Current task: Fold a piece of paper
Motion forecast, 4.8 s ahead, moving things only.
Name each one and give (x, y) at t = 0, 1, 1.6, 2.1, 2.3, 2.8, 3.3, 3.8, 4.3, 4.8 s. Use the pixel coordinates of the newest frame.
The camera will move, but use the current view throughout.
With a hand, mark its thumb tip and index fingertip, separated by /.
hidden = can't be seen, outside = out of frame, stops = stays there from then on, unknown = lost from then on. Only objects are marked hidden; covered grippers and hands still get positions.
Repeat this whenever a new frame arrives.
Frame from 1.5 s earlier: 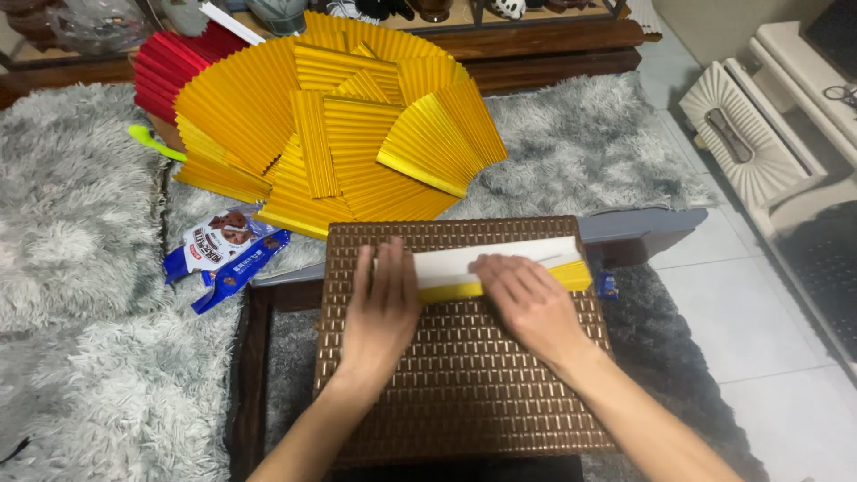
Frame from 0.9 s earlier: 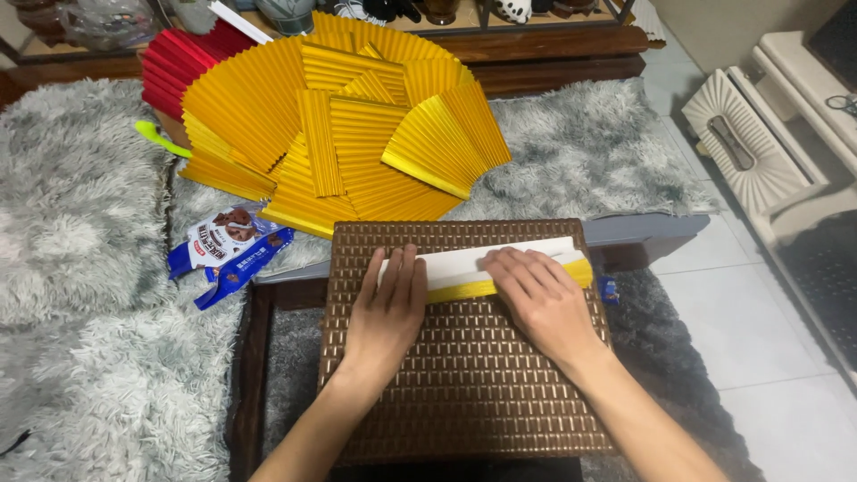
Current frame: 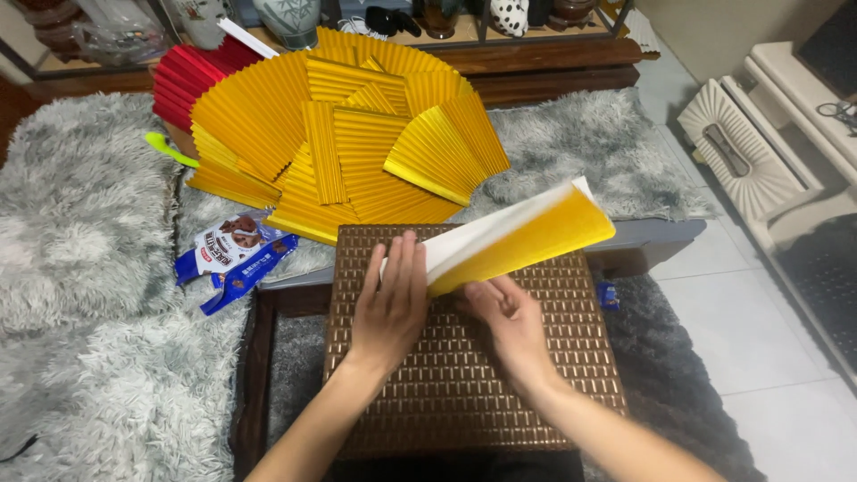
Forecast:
gold and white pleated paper sheet: (493, 246) (450, 280) (452, 282) (443, 279) (441, 279) (445, 282) (440, 282) (443, 288) (442, 285) (450, 276)
left hand: (426, 279)/(417, 248) (431, 293)/(441, 273) (446, 309)/(436, 291) (437, 310)/(431, 294) (436, 310)/(428, 296) (440, 314)/(428, 299) (437, 315)/(425, 302) (446, 319)/(425, 302) (446, 313)/(419, 297) (445, 306)/(431, 287)
right hand: (464, 288)/(461, 262) (475, 283)/(462, 273) (466, 305)/(460, 295) (452, 307)/(452, 300) (446, 306)/(451, 297) (503, 313)/(512, 286) (450, 311)/(461, 301) (455, 319)/(461, 304) (459, 316)/(460, 301) (452, 310)/(462, 301)

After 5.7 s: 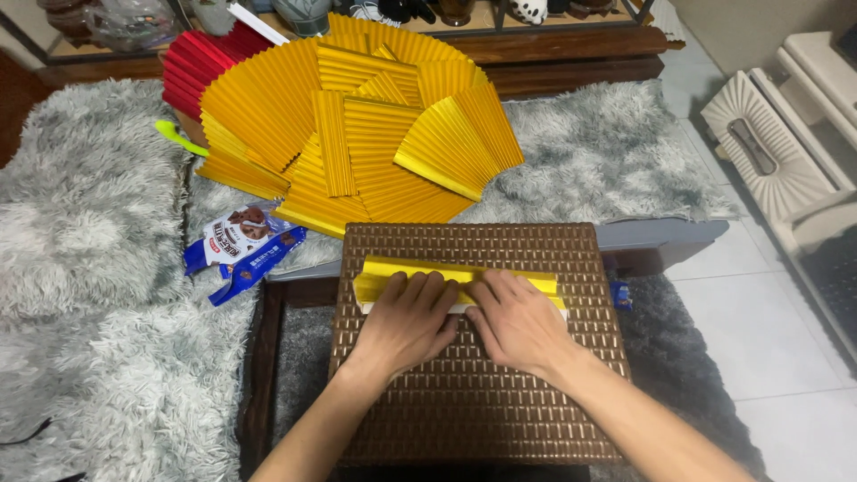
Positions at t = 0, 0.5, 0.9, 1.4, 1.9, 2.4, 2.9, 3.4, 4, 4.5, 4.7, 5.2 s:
gold and white pleated paper sheet: (459, 288) (457, 299) (456, 295) (455, 290) (445, 269) (450, 275) (447, 274) (451, 279) (450, 280) (449, 272) (449, 272) (469, 270)
left hand: (458, 313)/(447, 292) (440, 295)/(444, 297) (436, 296)/(438, 294) (435, 283)/(445, 271) (408, 273)/(417, 262) (423, 276)/(432, 264) (423, 276)/(429, 265) (425, 279)/(433, 268) (428, 280)/(434, 269) (419, 281)/(425, 268) (419, 280)/(427, 269) (418, 276)/(425, 256)
right hand: (465, 310)/(476, 303) (477, 305)/(480, 307) (469, 305)/(464, 290) (471, 285)/(457, 266) (517, 270)/(494, 246) (480, 274)/(465, 257) (514, 270)/(491, 248) (480, 280)/(466, 264) (485, 278)/(466, 262) (544, 265)/(507, 233) (541, 268)/(510, 234) (510, 273)/(484, 248)

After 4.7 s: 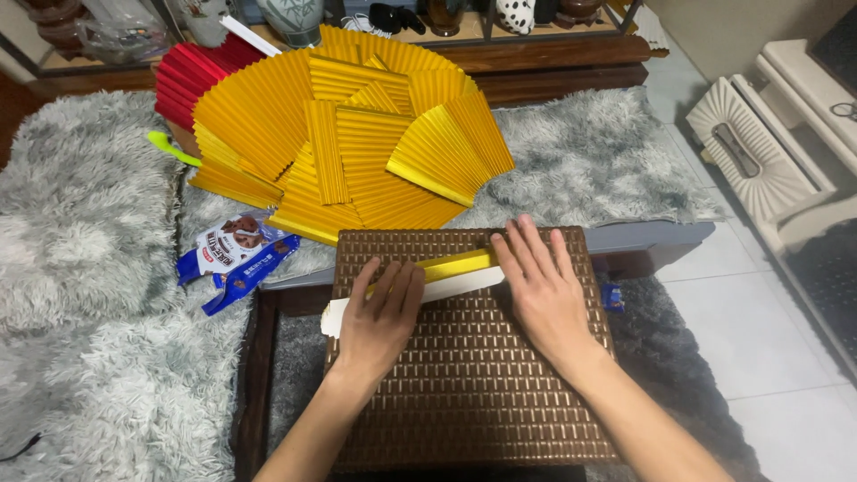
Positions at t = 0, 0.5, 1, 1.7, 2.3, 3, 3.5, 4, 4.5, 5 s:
gold and white pleated paper sheet: (439, 277) (458, 274) (476, 280) (498, 274) (476, 275) (480, 236) (468, 260) (463, 311) (451, 317) (451, 325)
left hand: (410, 286)/(417, 274) (409, 281)/(415, 261) (422, 285)/(419, 263) (414, 288)/(420, 268) (430, 290)/(429, 265) (445, 280)/(438, 250) (483, 384)/(496, 364) (464, 335)/(440, 286) (452, 347)/(424, 292) (487, 380)/(477, 292)
right hand: (529, 271)/(498, 239) (498, 276)/(472, 252) (481, 282)/(459, 261) (470, 284)/(455, 262) (468, 289)/(456, 267) (464, 264)/(456, 257) (472, 282)/(463, 261) (466, 346)/(450, 318) (467, 347)/(435, 324) (465, 369)/(445, 342)

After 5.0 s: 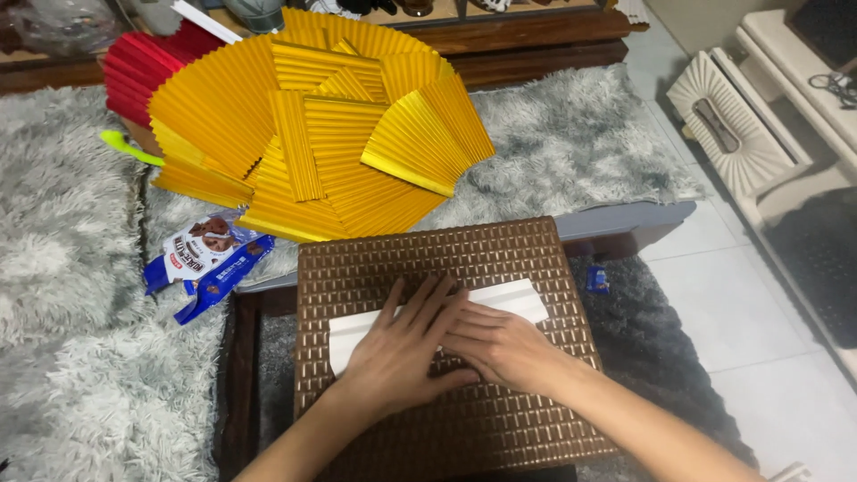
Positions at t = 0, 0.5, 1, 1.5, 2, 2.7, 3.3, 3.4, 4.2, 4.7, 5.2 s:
gold and white pleated paper sheet: (438, 325) (437, 315) (439, 307) (434, 317) (434, 308) (433, 276) (427, 294) (424, 294) (432, 318) (427, 317) (411, 298)
left hand: (477, 382)/(463, 291) (455, 352)/(420, 278) (430, 351)/(424, 279) (456, 365)/(420, 279) (445, 348)/(419, 313) (421, 299)/(408, 285) (413, 315)/(407, 296) (411, 314)/(405, 297) (406, 312)/(412, 314) (407, 303)/(416, 287) (381, 295)/(391, 276)
right hand: (454, 369)/(433, 344) (429, 347)/(420, 289) (377, 359)/(366, 285) (451, 345)/(433, 286) (446, 343)/(442, 315) (444, 299)/(453, 282) (435, 311)/(444, 296) (430, 311)/(440, 296) (457, 314)/(453, 308) (443, 304)/(426, 285) (489, 278)/(464, 246)

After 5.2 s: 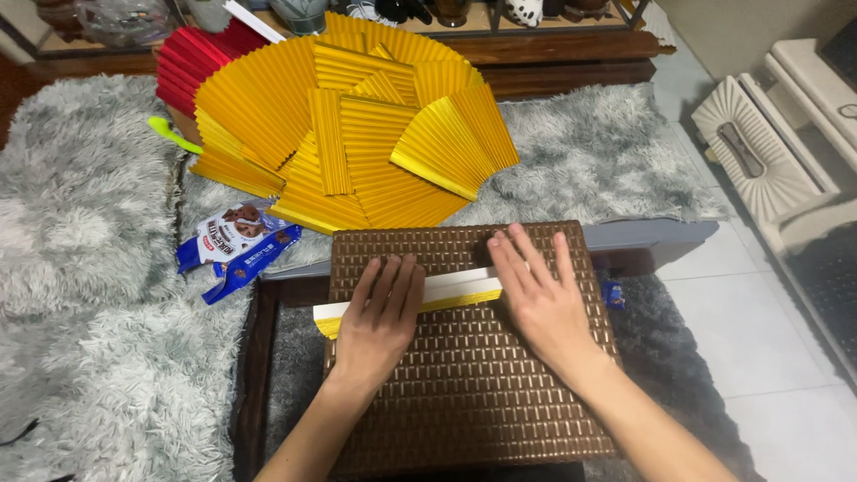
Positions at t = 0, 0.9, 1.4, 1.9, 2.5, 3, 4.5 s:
gold and white pleated paper sheet: (437, 293) (463, 291) (470, 283) (467, 304) (458, 325) (454, 322) (462, 305)
left hand: (407, 288)/(419, 270) (418, 294)/(422, 277) (392, 288)/(406, 265) (434, 316)/(423, 290) (437, 331)/(424, 314) (431, 323)/(423, 307) (401, 308)/(429, 289)
right hand: (513, 279)/(491, 246) (495, 286)/(477, 268) (513, 278)/(494, 256) (499, 301)/(495, 281) (488, 329)/(486, 319) (481, 320)/(480, 302) (503, 306)/(503, 292)

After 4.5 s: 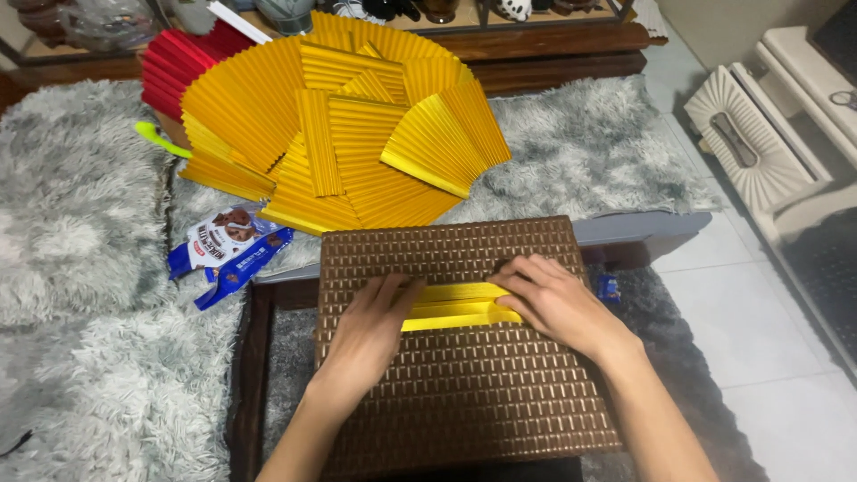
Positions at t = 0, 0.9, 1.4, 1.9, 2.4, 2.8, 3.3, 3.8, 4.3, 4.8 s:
left hand: (394, 309)/(421, 289) (365, 322)/(419, 296) (376, 328)/(418, 304) (412, 321)/(417, 311) (409, 319)/(412, 316) (388, 314)/(424, 284) (416, 334)/(426, 312) (453, 337)/(418, 302) (453, 337)/(419, 305) (450, 321)/(419, 300)
right hand: (496, 304)/(496, 290) (497, 317)/(490, 299) (506, 319)/(491, 312) (494, 315)/(492, 309) (494, 323)/(480, 305) (504, 299)/(478, 281) (502, 324)/(481, 309) (497, 327)/(496, 308) (486, 329)/(486, 302) (452, 320)/(458, 309)

